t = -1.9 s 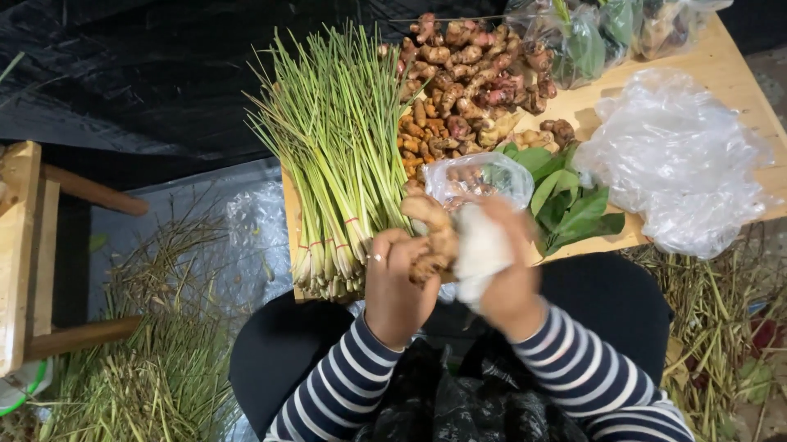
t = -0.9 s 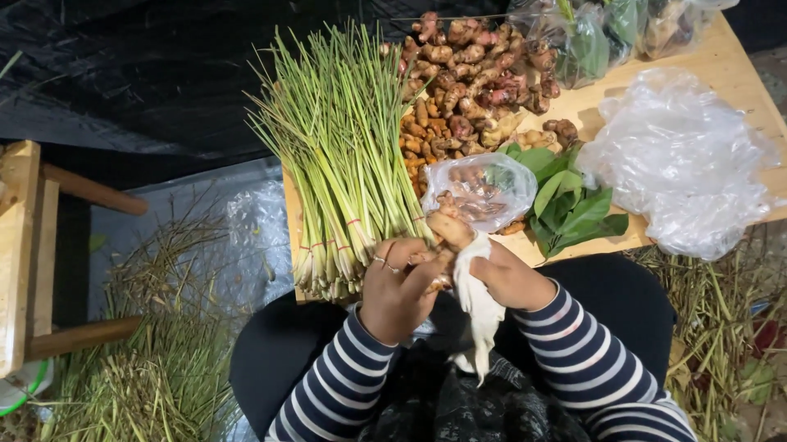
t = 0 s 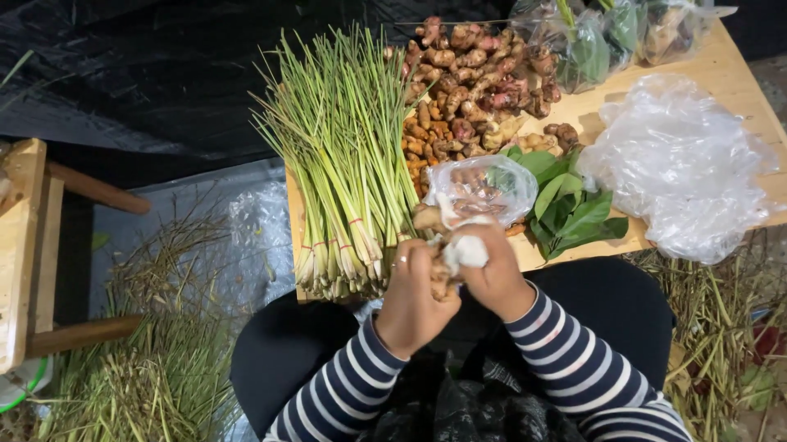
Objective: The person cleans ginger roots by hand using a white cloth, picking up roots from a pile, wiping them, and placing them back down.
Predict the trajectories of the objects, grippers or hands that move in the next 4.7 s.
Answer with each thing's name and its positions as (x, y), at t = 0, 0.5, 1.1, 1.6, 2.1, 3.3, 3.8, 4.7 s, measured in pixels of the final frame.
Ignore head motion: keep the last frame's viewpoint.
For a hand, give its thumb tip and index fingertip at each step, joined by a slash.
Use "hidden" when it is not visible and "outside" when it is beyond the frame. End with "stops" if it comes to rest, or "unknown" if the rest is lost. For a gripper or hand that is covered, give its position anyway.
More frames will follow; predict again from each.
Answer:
white cloth: (466, 252) (516, 229) (501, 232) (484, 234) (502, 232) (507, 238) (483, 291) (468, 267)
large branched ginger root: (435, 252) (436, 244) (448, 263) (445, 270) (409, 232) (407, 244) (426, 261) (410, 253)
left hand: (447, 286)/(438, 250) (433, 261)/(429, 239) (443, 266)/(443, 245) (454, 268)/(446, 252) (380, 224)/(396, 222) (384, 234)/(386, 228) (419, 265)/(404, 249) (414, 258)/(390, 254)
right hand: (454, 253)/(452, 231) (525, 228)/(526, 196) (488, 226)/(465, 208) (492, 223)/(493, 222) (437, 261)/(448, 238) (505, 228)/(492, 205) (468, 280)/(470, 276) (466, 251)/(450, 222)

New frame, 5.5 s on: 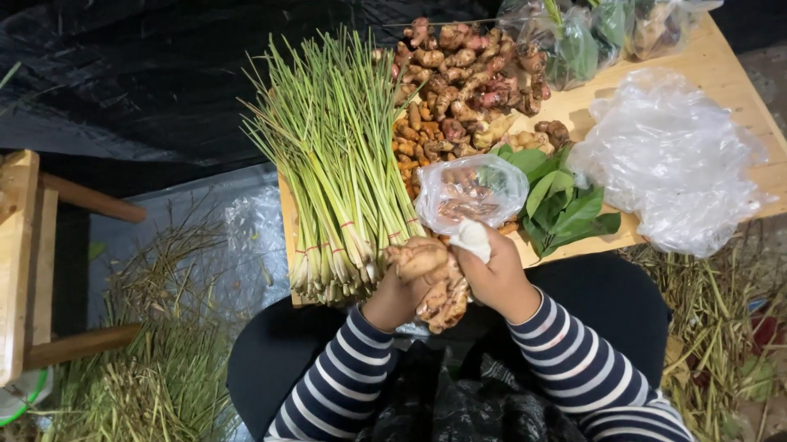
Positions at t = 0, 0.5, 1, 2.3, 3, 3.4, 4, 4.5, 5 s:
white cloth: (472, 241) (489, 232) (565, 231) (510, 226) (496, 231) (508, 226) (509, 220) (503, 230) (509, 232)
large branched ginger root: (433, 280) (428, 252) (404, 235) (469, 190) (460, 195) (471, 190) (476, 197) (481, 191) (469, 202)
left hand: (446, 271)/(447, 258) (450, 281)/(435, 256) (424, 256)/(415, 233) (447, 199)/(449, 164) (428, 187)/(420, 185) (452, 190)/(434, 162) (434, 190)/(424, 174) (477, 224)/(482, 195) (448, 236)/(465, 202)
right hand: (456, 244)/(453, 244) (471, 233)/(463, 213) (563, 230)/(567, 175) (502, 196)/(502, 207) (487, 197)/(488, 203) (503, 190)/(498, 191) (517, 186)/(512, 179) (504, 191)/(495, 193) (507, 196)/(504, 193)

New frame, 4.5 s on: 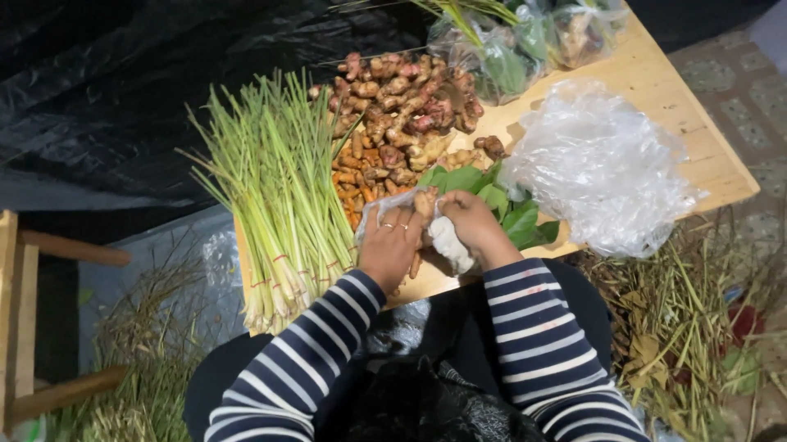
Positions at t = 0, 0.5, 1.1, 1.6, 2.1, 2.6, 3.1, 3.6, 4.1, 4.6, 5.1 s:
white cloth: (450, 243) (454, 245) (462, 257) (459, 245) (485, 250) (485, 253) (476, 258) (464, 253) (457, 270) (454, 285) (417, 290)
large branched ginger root: (418, 209) (409, 220) (400, 209) (406, 212) (415, 223) (420, 244) (405, 246) (403, 216) (407, 218) (414, 222) (414, 222)
small open clear plastic bag: (400, 211) (403, 217) (408, 209) (396, 206) (409, 217) (424, 240) (409, 240) (404, 211) (409, 209) (417, 220) (417, 220)
left hand: (419, 241)/(419, 212) (393, 255)/(404, 220) (394, 230)/(375, 183) (345, 189)/(348, 187) (351, 194)/(362, 196) (387, 247)/(388, 239) (353, 218)/(371, 209) (373, 198)/(358, 193) (391, 231)/(386, 200) (450, 318)/(438, 266) (391, 307)/(395, 287)
right hand: (446, 206)/(440, 208) (447, 210)/(448, 207) (441, 215)/(452, 190) (450, 206)/(445, 206) (472, 201)/(463, 199) (479, 197)/(480, 215) (471, 192)/(467, 213) (460, 187)/(464, 188) (437, 219)/(438, 206) (456, 234)/(445, 234) (415, 298)/(397, 278)

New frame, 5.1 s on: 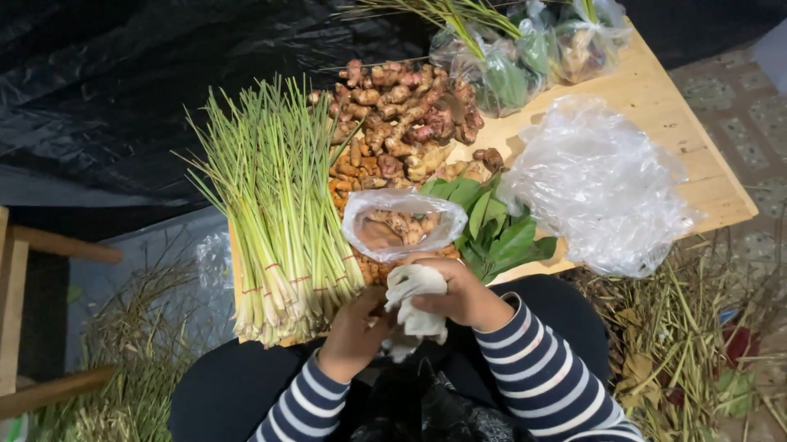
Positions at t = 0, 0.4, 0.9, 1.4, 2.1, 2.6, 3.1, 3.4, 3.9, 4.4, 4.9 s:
white cloth: (416, 301) (399, 329) (386, 317) (402, 318) (399, 319) (413, 328) (425, 288) (388, 337) (387, 371) (390, 342) (396, 341)
knobbly pale ginger root: (465, 172) (465, 172) (465, 172) (479, 171) (474, 98) (337, 234) (328, 292) (311, 301) (434, 185) (478, 154) (473, 160)
left hand: (388, 316)/(393, 296) (361, 288)/(348, 300) (442, 162)/(436, 166) (463, 163)/(476, 161) (472, 116)/(464, 77) (321, 223)/(326, 205) (292, 276)/(322, 258) (298, 302)/(295, 278) (429, 208)/(424, 167) (475, 152)/(471, 119) (463, 188)/(456, 162)
right hand: (413, 309)/(395, 288) (399, 332)/(379, 307) (396, 326)/(377, 306) (402, 333)/(386, 312) (401, 329)/(395, 312) (400, 312)/(387, 307) (441, 266)/(440, 258) (387, 328)/(365, 308) (371, 367)/(362, 358) (395, 350)/(385, 344) (402, 346)/(390, 335)

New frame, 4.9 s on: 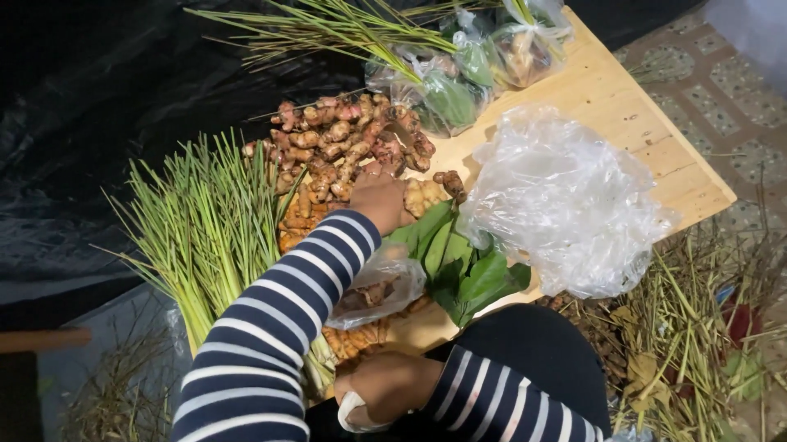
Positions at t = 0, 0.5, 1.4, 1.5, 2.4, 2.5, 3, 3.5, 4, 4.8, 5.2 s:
white cloth: (354, 411) (354, 405) (326, 390) (342, 373) (272, 409) (292, 383) (279, 407) (321, 380) (288, 396) (292, 380) (293, 388)
small yellowish ginger root: hidden hidden (296, 370) (298, 380) (268, 391) (276, 396) (280, 388) (268, 387) (273, 371) (296, 382) (295, 387)
left hand: (408, 221)/(397, 193) (391, 214)/(398, 200) (290, 386)/(304, 349) (292, 391)/(320, 357) (236, 397)/(289, 367) (231, 394)/(286, 363) (246, 388)/(294, 372) (246, 373)/(273, 342) (245, 385)/(275, 344) (266, 372)/(303, 345) (265, 372)/(298, 348)
right hand: (359, 418)/(349, 404) (359, 410)/(348, 394) (322, 392)/(317, 367) (303, 406)/(291, 392) (280, 410)/(260, 418) (300, 387)/(276, 389) (268, 413)/(276, 415) (323, 359)/(326, 345) (284, 406)/(267, 406) (298, 376)/(280, 381) (299, 387)/(280, 395)

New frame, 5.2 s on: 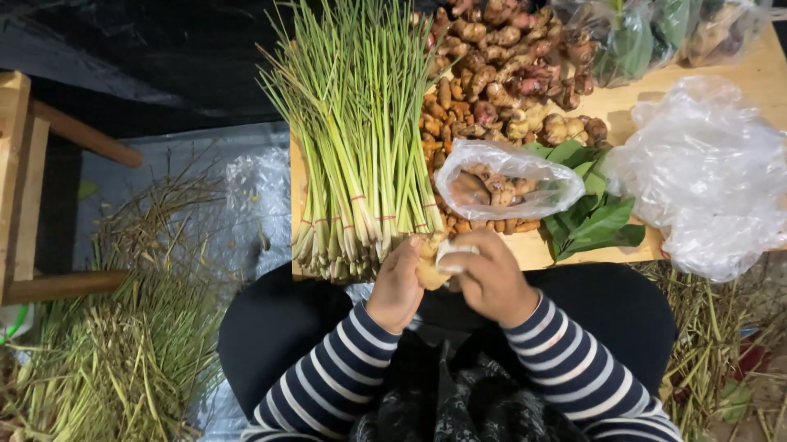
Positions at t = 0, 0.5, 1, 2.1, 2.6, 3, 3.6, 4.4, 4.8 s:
white cloth: (454, 255) (432, 264) (436, 264) (477, 252) (449, 260) (446, 257) (463, 254) (435, 268) (440, 262)
small yellowish ginger root: (430, 263) (407, 237) (402, 238) (431, 256) (422, 249) (431, 275) (435, 277) (411, 250) (413, 262)
left hand: (413, 238)/(438, 232) (388, 229)/(404, 221) (379, 231)/(400, 224) (411, 242)/(424, 242) (408, 244)/(431, 256) (415, 246)/(420, 267) (434, 243)/(433, 256) (390, 230)/(422, 231) (395, 232)/(416, 251)
right hand: (456, 257)/(442, 257) (418, 283)/(412, 273) (437, 286)/(425, 273) (482, 240)/(484, 227) (437, 276)/(439, 264) (458, 258)/(429, 255) (471, 238)/(458, 222) (450, 269)/(435, 265) (453, 268)/(441, 257)

